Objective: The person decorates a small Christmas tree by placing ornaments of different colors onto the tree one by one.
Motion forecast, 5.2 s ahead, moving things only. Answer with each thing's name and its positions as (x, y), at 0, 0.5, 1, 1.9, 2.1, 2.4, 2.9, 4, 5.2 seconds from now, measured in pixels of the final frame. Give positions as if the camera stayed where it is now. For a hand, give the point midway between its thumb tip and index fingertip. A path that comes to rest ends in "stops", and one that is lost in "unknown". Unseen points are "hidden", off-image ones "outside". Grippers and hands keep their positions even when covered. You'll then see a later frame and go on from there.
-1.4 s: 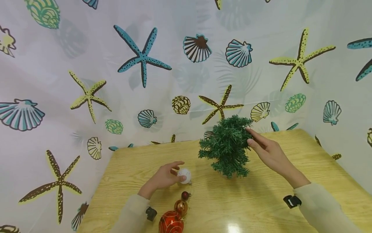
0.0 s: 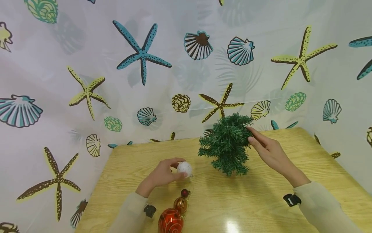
white speckled ball ornament: (184, 170) (186, 165) (190, 159) (195, 156) (195, 156) (196, 155) (196, 155) (200, 156) (217, 178)
left hand: (187, 165) (190, 161) (193, 156) (197, 153) (197, 153) (198, 152) (198, 152) (202, 153) (203, 158)
right hand: (248, 132) (248, 132) (248, 132) (252, 130) (254, 131) (247, 138) (229, 149) (214, 159) (214, 159)

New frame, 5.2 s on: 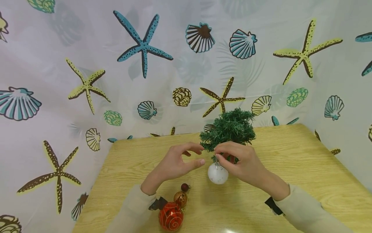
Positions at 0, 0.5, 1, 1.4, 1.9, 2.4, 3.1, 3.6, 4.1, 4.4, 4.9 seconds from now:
white speckled ball ornament: (218, 173) (218, 172) (221, 173) (224, 170) (224, 163) (231, 156) (239, 148) (239, 145) (238, 147) (238, 149) (240, 150)
left hand: (204, 154) (213, 157) (220, 156) (222, 154) (222, 146) (228, 139) (236, 133) (235, 131) (234, 133) (234, 134) (236, 135)
right hand: (215, 154) (216, 153) (218, 153) (221, 151) (228, 146) (237, 139) (246, 132) (244, 130) (244, 132) stops

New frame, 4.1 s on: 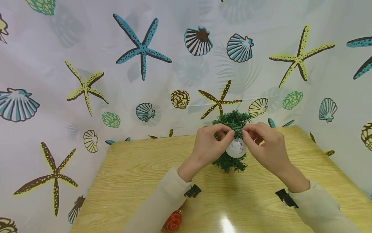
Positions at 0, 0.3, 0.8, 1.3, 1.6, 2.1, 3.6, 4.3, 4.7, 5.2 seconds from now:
left hand: (232, 133) (232, 135) (234, 136) (233, 137) (229, 138) (214, 141) (186, 170) (186, 178) (187, 180) (186, 184)
right hand: (241, 132) (241, 133) (241, 134) (244, 130) (247, 125) (248, 120) (244, 121) stops

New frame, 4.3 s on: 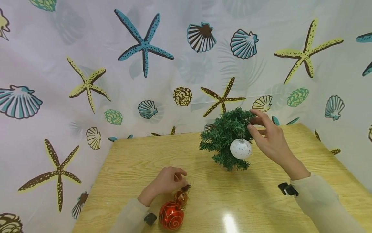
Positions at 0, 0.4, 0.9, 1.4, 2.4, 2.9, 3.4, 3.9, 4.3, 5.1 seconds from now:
small dark red ball ornament: (185, 187) (185, 187) (184, 184) (185, 182) (186, 183) (190, 182) (194, 182) (197, 179) (199, 174) (209, 161)
left hand: (188, 176) (189, 178) (189, 181) (189, 180) (192, 181) (195, 181) (199, 181) (201, 177) (203, 172) (212, 159)
right hand: (248, 119) (247, 118) (247, 118) (247, 119) (242, 128) (237, 134) (231, 139) (231, 140) (231, 140) (224, 152)

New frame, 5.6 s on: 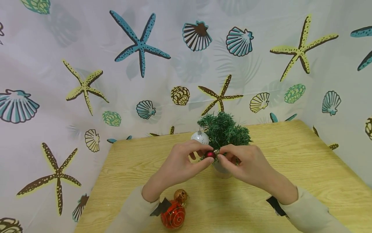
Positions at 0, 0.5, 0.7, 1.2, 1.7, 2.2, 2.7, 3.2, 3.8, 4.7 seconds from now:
small dark red ball ornament: (209, 155) (212, 158) (215, 160) (218, 161) (222, 162) (222, 160) (224, 160) (224, 152) (226, 147) (226, 147)
left hand: (213, 154) (214, 157) (217, 160) (220, 159) (223, 154) (222, 149) (224, 148) (223, 141) (226, 135) (226, 136)
right hand: (218, 155) (220, 151) (220, 148) (219, 149) (221, 149) (222, 148) (225, 147) (231, 141) (234, 135) (233, 135)

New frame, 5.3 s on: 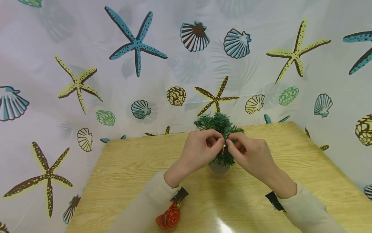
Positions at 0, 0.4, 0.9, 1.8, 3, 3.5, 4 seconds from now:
left hand: (223, 139) (222, 140) (221, 142) (216, 146) (188, 172) (182, 185) (182, 191)
right hand: (227, 141) (229, 138) (234, 130) (231, 122) (228, 124) stops

